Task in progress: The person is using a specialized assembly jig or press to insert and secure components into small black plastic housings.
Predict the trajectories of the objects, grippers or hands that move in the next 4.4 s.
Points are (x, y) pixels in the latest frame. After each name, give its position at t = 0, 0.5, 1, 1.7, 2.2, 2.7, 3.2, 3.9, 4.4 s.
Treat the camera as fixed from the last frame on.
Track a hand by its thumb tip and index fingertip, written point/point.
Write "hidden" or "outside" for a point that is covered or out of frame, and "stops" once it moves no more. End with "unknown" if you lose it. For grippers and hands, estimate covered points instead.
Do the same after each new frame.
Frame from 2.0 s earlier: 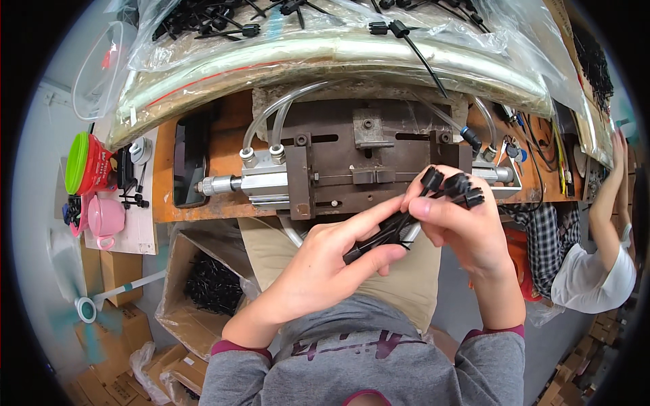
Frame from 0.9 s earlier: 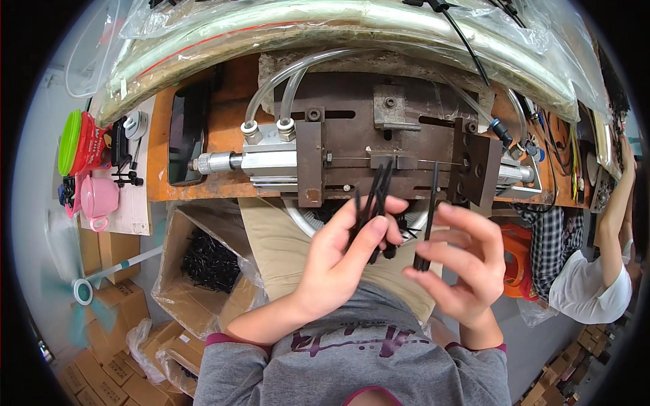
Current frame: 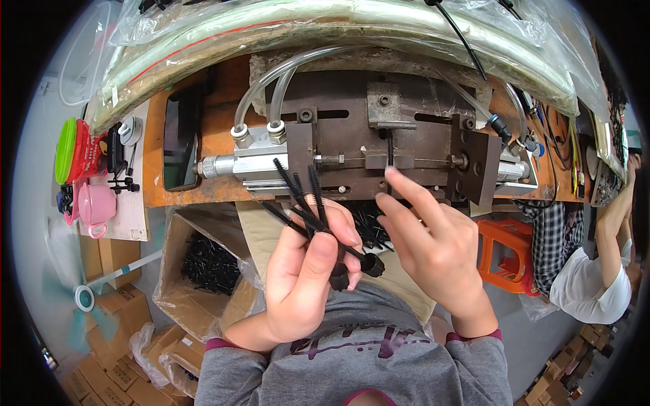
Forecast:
bunch of black mascara wands: (320, 223) (336, 218) (320, 216) (344, 214) (303, 218) (336, 227) (311, 217) hidden hidden
black mascara wand: hidden (415, 194) (391, 165) hidden hidden hidden hidden hidden hidden
black mascara wand: hidden hidden hidden (403, 192) (388, 165) hidden hidden hidden hidden
black mascara wand: hidden hidden hidden hidden hidden (386, 203) (389, 164) hidden hidden
black mascara wand: hidden hidden hidden hidden hidden hidden hidden (401, 189) (390, 163)
black mascara wand: hidden hidden hidden hidden hidden hidden hidden (340, 222) (358, 177)
left hand: (320, 240)/(347, 233) (343, 232)/(366, 233) (320, 221)/(348, 235) (354, 229)/(363, 236) (314, 229)/(340, 229) (347, 226)/(367, 228) (298, 233)/(338, 233) (380, 270)/(365, 185) (344, 254)/(340, 181)
right hand: (397, 229)/(391, 207) (402, 251)/(412, 233) (391, 221)/(394, 205) (402, 247)/(402, 225) (396, 226)/(395, 202) (400, 263)/(393, 235) (399, 223)/(397, 205) (402, 238)/(407, 222) (399, 225)/(399, 207)

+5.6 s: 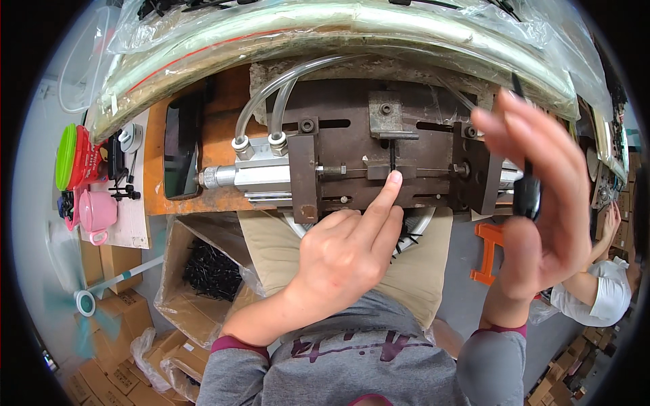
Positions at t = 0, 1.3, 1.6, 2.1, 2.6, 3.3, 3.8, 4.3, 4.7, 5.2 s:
black mascara wand: (526, 157) (393, 245) (415, 265) hidden hidden hidden hidden hidden hidden hidden
black mascara wand: hidden hidden hidden hidden (120, 200) (120, 205) (208, 217) (396, 235) (392, 243) (406, 236)
left hand: (382, 230)/(385, 214) (367, 304)/(367, 275) (387, 329)/(394, 318) unknown
right hand: (498, 222)/(512, 122) (408, 219)/(397, 208) (505, 188)/(489, 174) (540, 231)/(520, 209) (516, 225)/(501, 203) (504, 218)/(493, 199) (436, 223)/(431, 210) (417, 192)/(397, 200) (414, 202)/(392, 208) (431, 203)/(408, 203)

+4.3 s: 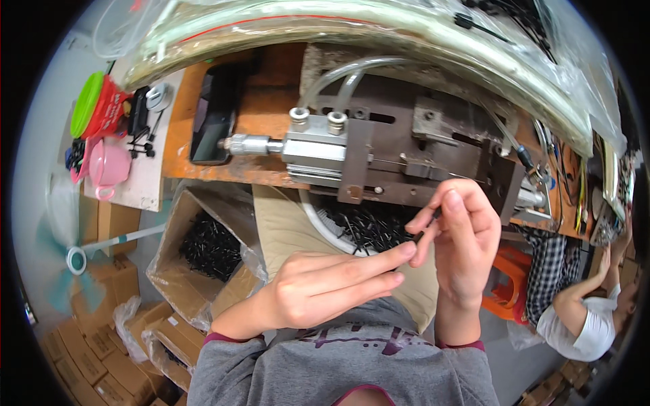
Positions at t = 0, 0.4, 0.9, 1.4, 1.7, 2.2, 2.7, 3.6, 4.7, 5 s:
black mascara wand: (425, 229) (419, 237) (433, 232) (425, 237) (420, 241) (417, 245) (427, 228) (426, 169) hidden hidden
left hand: (380, 292)/(394, 273) (380, 291)/(389, 274) (379, 290)/(389, 273) (379, 291)/(389, 275) (380, 292)/(389, 275) (382, 298)/(391, 278) (388, 286)/(399, 267) (409, 221)/(413, 206) (148, 83)/(143, 79) (153, 75)/(148, 74)
right hand: (452, 192)/(431, 197) (448, 200)/(427, 203) (462, 203)/(442, 201) (455, 208)/(434, 204) (446, 215)/(430, 211) unknown

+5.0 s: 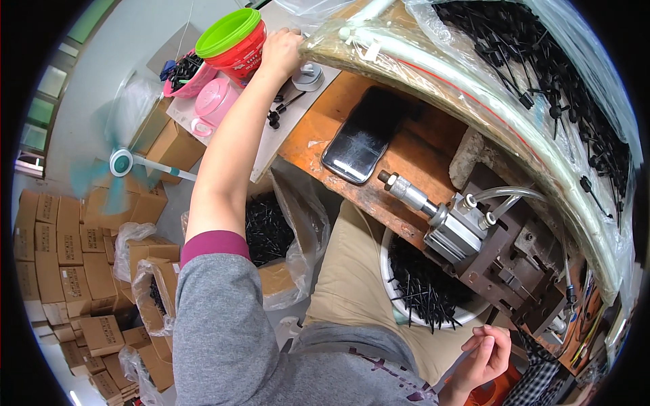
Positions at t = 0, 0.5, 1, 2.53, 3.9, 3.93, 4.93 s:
black mascara wand: hidden (291, 42) hidden (451, 298) hidden hidden hidden
left hand: (302, 51)/(297, 46) (286, 32)/(282, 29) (249, 52)/(256, 50) (433, 325)/(441, 319) (580, 110)/(578, 107) (574, 104)/(574, 102) (612, 222)/(614, 187)
right hand: (487, 337)/(485, 328) (481, 338)/(479, 329) (464, 336)/(466, 328) (422, 357)/(434, 338) (436, 352)/(448, 346) (436, 353)/(448, 346) (581, 187)/(591, 188)

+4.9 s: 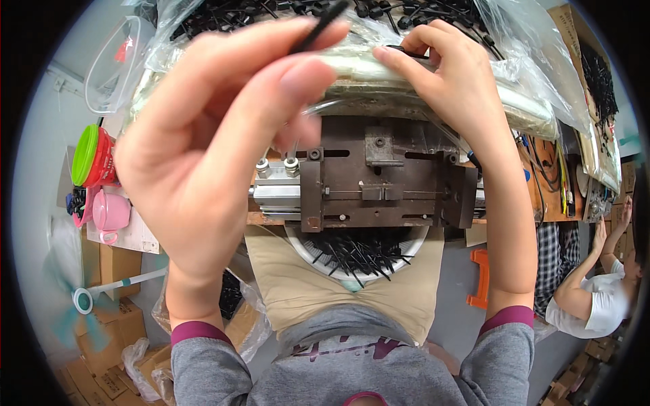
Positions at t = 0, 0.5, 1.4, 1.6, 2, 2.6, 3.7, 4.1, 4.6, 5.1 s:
black mascara wand: (317, 30) (313, 160) (377, 195) (383, 193) (381, 192) (382, 207) hidden hidden hidden hidden
black mascara wand: (408, 53) (381, 205) (403, 215) (427, 222) (433, 228) (395, 245) (406, 270) (401, 271) stops
left hand: (287, 59)/(304, 23) (323, 222)/(296, 128) (375, 255)/(376, 234) (378, 244)/(382, 226) (375, 243)/(380, 227) (384, 298)/(389, 272) (369, 322)/(385, 303) (365, 319)/(382, 300) (375, 325)/(383, 303) (373, 323)/(381, 300)
right hand: (388, 56)/(409, 48) (391, 256)/(384, 235) (398, 258)/(400, 236) (408, 263)/(416, 244) (409, 270)/(420, 249) (410, 267)/(414, 236) (429, 237)/(402, 246) (423, 243)/(398, 246) (417, 248)/(396, 251) (414, 247)/(395, 248)

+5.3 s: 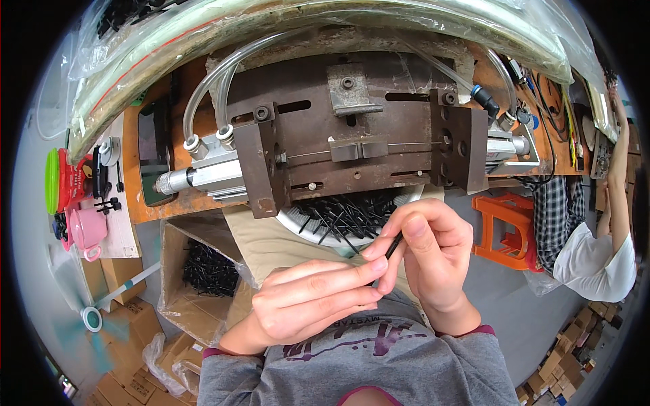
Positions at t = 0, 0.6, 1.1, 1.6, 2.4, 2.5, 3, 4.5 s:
black mascara wand: (391, 249) (393, 239) (362, 157) (363, 142) hidden hidden hidden hidden
left hand: (367, 310)/(373, 288) (372, 302)/(378, 278) (364, 217)/(365, 199) (364, 212)/(366, 193) (274, 177)/(267, 169) (278, 187)/(268, 177) (286, 209)/(269, 184) (325, 250)/(321, 226)
right hand: (409, 223)/(386, 224) (412, 211)/(384, 203) (408, 243)/(403, 230) (397, 238)/(395, 231) (340, 196)/(319, 185) (332, 181)/(319, 167) (363, 219)/(343, 201) outside

